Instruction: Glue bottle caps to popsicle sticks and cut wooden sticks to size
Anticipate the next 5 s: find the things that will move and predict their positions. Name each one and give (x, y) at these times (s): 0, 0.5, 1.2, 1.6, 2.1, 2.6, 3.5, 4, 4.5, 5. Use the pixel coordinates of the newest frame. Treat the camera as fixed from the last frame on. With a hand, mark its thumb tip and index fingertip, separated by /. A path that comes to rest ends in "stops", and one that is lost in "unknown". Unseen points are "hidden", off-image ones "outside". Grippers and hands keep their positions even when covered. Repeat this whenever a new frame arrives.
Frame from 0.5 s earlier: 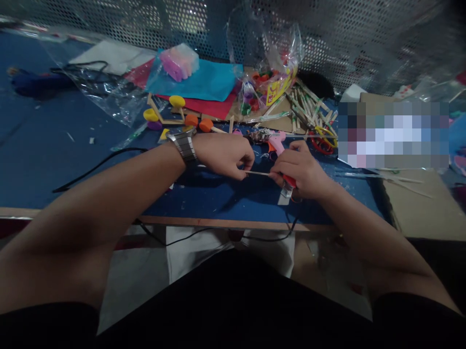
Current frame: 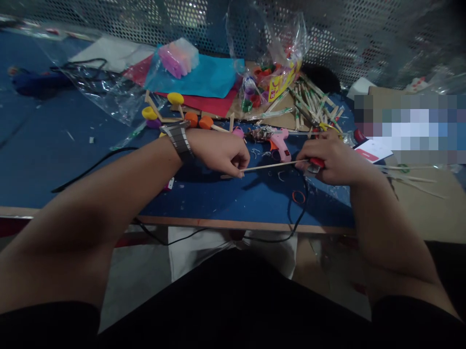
red utility knife: (316, 163) (308, 187) (294, 188) (287, 188) (283, 187) (284, 193) (272, 203) (255, 206) (256, 199) (256, 202)
thin wooden skewer: (269, 166) (265, 177) (258, 182) (255, 181) (253, 180) (257, 188) (252, 190) (237, 189) stops
short popsicle stick piece: (226, 176) (226, 176) (226, 176) (226, 176) (226, 176) (226, 176) (226, 176) (226, 176) (232, 186) (230, 187)
left hand: (241, 174)/(235, 175) (238, 173)/(238, 174) (228, 180)/(233, 177) (229, 177)/(236, 177) (219, 173)/(221, 174) (232, 184)/(229, 190) (227, 196)/(219, 193) (221, 201)/(201, 204) (217, 195)/(217, 199) (217, 201)/(224, 190)
right hand: (296, 166)/(297, 166) (291, 186)/(294, 189) unknown

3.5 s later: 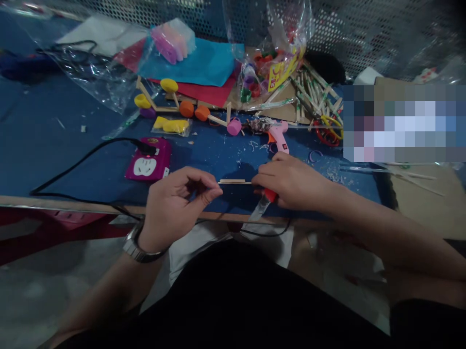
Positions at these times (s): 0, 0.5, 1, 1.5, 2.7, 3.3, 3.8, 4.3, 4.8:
red utility knife: (268, 197) (251, 200) (252, 192) (252, 196) stops
thin wooden skewer: (248, 183) (232, 182) stops
left hand: (222, 188)/(214, 186) (215, 193)/(195, 196) (211, 188)/(211, 191) (213, 194)/(220, 183) (215, 192)/(219, 177) (221, 207)/(225, 191) (230, 211)/(230, 194) stops
right hand: (263, 187)/(255, 186) (245, 185)/(243, 188) (248, 180)/(235, 180) (249, 179)/(234, 180) (248, 180)/(232, 176) (248, 181)/(232, 178) stops

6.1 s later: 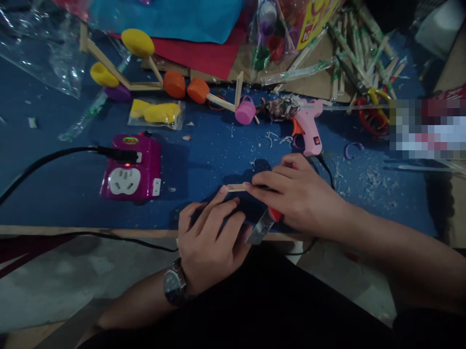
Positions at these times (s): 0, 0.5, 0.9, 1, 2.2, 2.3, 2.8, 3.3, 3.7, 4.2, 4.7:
left hand: (247, 223)/(245, 216) (241, 229)/(236, 202) (242, 228)/(235, 200) (242, 228)/(235, 200) (238, 225)/(235, 189) (239, 225)/(235, 189) (247, 224)/(240, 189) (247, 230)/(238, 199) (252, 232)/(240, 201) (263, 235)/(247, 200) (271, 234)/(253, 195)

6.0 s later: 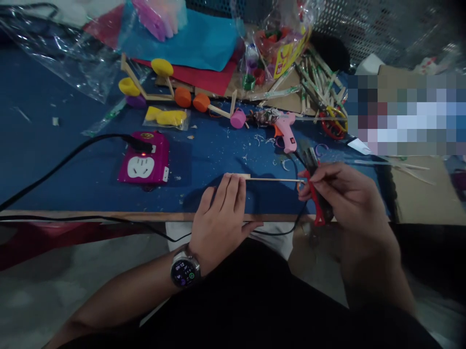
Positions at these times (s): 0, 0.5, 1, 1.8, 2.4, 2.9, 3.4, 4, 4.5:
red utility knife: (317, 189) (311, 209) (315, 212) (273, 220) (267, 231) (263, 234) (262, 228) stops
thin wooden skewer: (268, 179) (265, 179) (258, 180) (270, 179) (266, 180) stops
left hand: (260, 215)/(243, 178) (257, 214)/(243, 179) (256, 214)/(245, 179) (250, 210)/(245, 178) stops
right hand: (314, 180)/(312, 176) (307, 209)/(305, 167) (284, 196)/(271, 194) (253, 199)/(252, 199) (251, 205)/(248, 208) (249, 205)/(245, 208) (250, 204)/(246, 207) stops

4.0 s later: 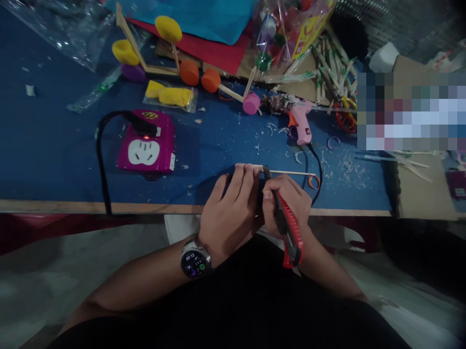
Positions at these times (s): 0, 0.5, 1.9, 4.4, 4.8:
red utility knife: (285, 221) (281, 222) (297, 234) (327, 209) (313, 209)
thin wooden skewer: (280, 172) (279, 173) (281, 172) (289, 181) (284, 181)
left hand: (258, 203)/(258, 170) (258, 202)/(259, 170) (262, 203)/(258, 170) (257, 192)/(268, 186) (256, 206)/(265, 189)
right hand: (268, 193)/(264, 198) (266, 195)/(262, 200) (278, 204)/(274, 209) (317, 223)/(327, 198) (307, 215)/(306, 192)

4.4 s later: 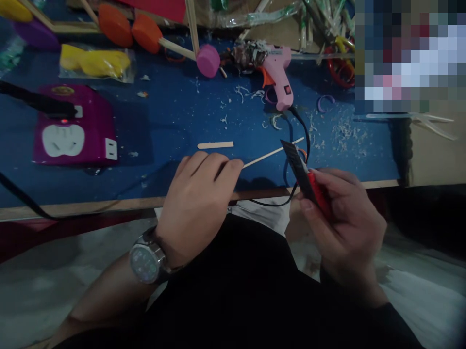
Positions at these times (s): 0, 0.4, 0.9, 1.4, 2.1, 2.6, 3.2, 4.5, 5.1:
red utility knife: (310, 186) (293, 188) (285, 184) (285, 187) (280, 187) (271, 189) (268, 193) (256, 188) (261, 194)
thin wooden skewer: (264, 157) (258, 158) (257, 158) (255, 155) (255, 155) (254, 154) (253, 155) (262, 152) (262, 152)
left hand: (225, 174)/(240, 166) (228, 191)/(235, 170) (235, 198)/(241, 162) (240, 199)/(237, 157) (241, 198)/(235, 153) (242, 199)/(236, 153) (241, 198)/(237, 151) (238, 194)/(242, 157) (245, 195)/(241, 158)
right hand: (301, 203)/(307, 173) (289, 195)/(283, 168) (285, 195)/(276, 163) (285, 197)/(275, 166) (282, 201)/(267, 164) (273, 205)/(262, 170) (271, 208)/(258, 173) (266, 205)/(247, 176) (267, 208)/(250, 178)

